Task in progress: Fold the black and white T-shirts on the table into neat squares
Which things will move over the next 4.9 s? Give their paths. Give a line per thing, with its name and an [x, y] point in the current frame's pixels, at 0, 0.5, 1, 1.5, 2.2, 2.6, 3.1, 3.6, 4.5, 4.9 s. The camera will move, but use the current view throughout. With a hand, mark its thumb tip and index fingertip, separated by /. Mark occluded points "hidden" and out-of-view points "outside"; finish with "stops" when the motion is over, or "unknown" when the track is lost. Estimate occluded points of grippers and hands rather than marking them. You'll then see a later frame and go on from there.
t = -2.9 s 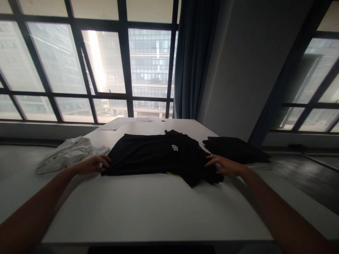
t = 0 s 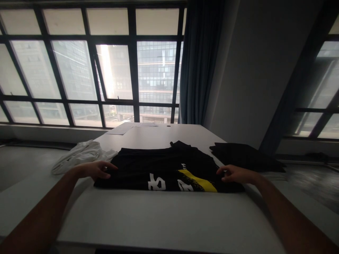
black T-shirt with yellow and white print: [167, 169] [165, 170] [164, 170] [164, 167] [165, 167] [165, 167] [167, 167] [166, 166] [168, 177] [167, 172]
right hand: [219, 178]/[216, 174] [207, 163]/[209, 166] [201, 167]/[206, 169] [202, 165]/[204, 161] [206, 160]/[202, 158] [206, 172]/[209, 170] [214, 163]/[215, 166] [205, 165]/[206, 164] [223, 176]/[215, 173] [215, 161]/[211, 160]

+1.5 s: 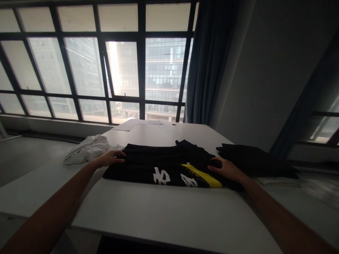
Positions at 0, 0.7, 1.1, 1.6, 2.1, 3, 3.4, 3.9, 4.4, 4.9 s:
black T-shirt with yellow and white print: [169, 165] [170, 164] [171, 165] [172, 165] [172, 164] [173, 174] [173, 170] [171, 164] stops
left hand: [126, 161]/[126, 157] [127, 161]/[126, 159] [126, 168]/[130, 159] [128, 168]/[131, 158] [131, 164]/[131, 161] unknown
right hand: [208, 166]/[210, 162] [212, 160]/[208, 159] [212, 172]/[215, 171] [221, 164]/[222, 167] [212, 165]/[213, 164] [231, 178]/[222, 174] [223, 162]/[218, 161] [216, 165]/[213, 159] [213, 159]/[211, 152] [200, 170]/[199, 164]

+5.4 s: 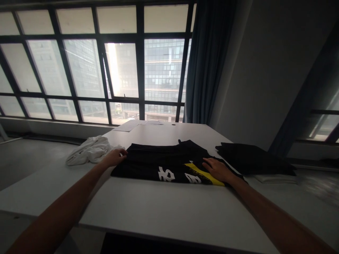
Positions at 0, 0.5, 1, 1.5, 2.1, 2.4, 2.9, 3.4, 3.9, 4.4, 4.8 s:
left hand: [127, 157]/[128, 156] [141, 167]/[143, 160] [142, 167]/[143, 159] [141, 167]/[142, 158] [140, 166]/[141, 158] [140, 166]/[140, 157] [138, 170]/[139, 159] [137, 170]/[137, 158] unknown
right hand: [203, 163]/[202, 159] [195, 160]/[195, 157] [194, 153]/[193, 152] [189, 160]/[190, 155] [193, 155]/[196, 152] [192, 159]/[194, 155] [192, 159]/[193, 156] [204, 153]/[207, 155] [207, 154]/[210, 157] [209, 156]/[212, 159] [206, 150]/[206, 160]

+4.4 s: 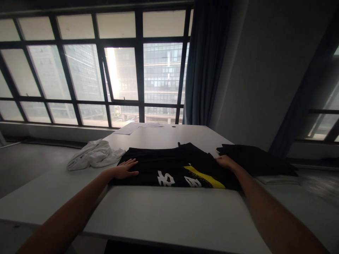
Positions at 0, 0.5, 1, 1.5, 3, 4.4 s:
black T-shirt with yellow and white print: [169, 167] [170, 167] [167, 173] [168, 172] [167, 162] [160, 154]
left hand: [139, 173]/[138, 162] [136, 176]/[138, 162] [134, 166]/[134, 162] [136, 164]/[136, 159] [130, 156]/[132, 156] [137, 158]/[137, 156]
right hand: [211, 158]/[214, 161] [207, 152]/[209, 162] [198, 153]/[197, 150] [189, 148]/[193, 148] [210, 164]/[203, 159] [187, 150]/[192, 145]

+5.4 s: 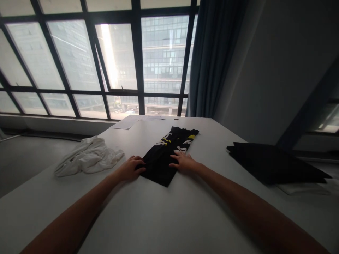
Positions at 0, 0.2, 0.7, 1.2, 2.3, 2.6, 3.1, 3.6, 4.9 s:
black T-shirt with yellow and white print: [168, 153] [181, 163] [188, 169] [192, 174] [188, 172] [188, 175] [187, 173] [185, 173] [187, 175]
left hand: [146, 168]/[147, 166] [162, 190]/[163, 186] [181, 208]/[181, 198] [184, 202]/[183, 201] [164, 184]/[172, 182] [169, 184]/[173, 186] [167, 164]/[166, 163] [166, 179]/[166, 175] [165, 193]/[172, 195]
right hand: [169, 166]/[170, 156] [192, 173]/[189, 163] [206, 199]/[202, 198] [218, 210]/[215, 208] [220, 185]/[205, 177] [212, 189]/[203, 189] [206, 166]/[203, 165] [203, 179]/[200, 173] [216, 190]/[208, 188]

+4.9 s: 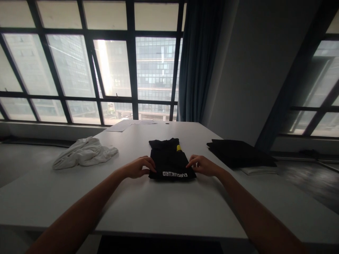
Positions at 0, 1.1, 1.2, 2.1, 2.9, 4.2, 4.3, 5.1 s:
black T-shirt with yellow and white print: [169, 159] [167, 158] [165, 158] [163, 159] [162, 161] [164, 164] stops
left hand: [151, 173]/[157, 174] [151, 152]/[153, 156] [150, 152]/[149, 152] [163, 169]/[164, 160] unknown
right hand: [191, 170]/[186, 169] [183, 154]/[180, 155] [181, 153]/[180, 151] [169, 167]/[168, 158] [173, 164]/[174, 158] [178, 165]/[176, 158] stops

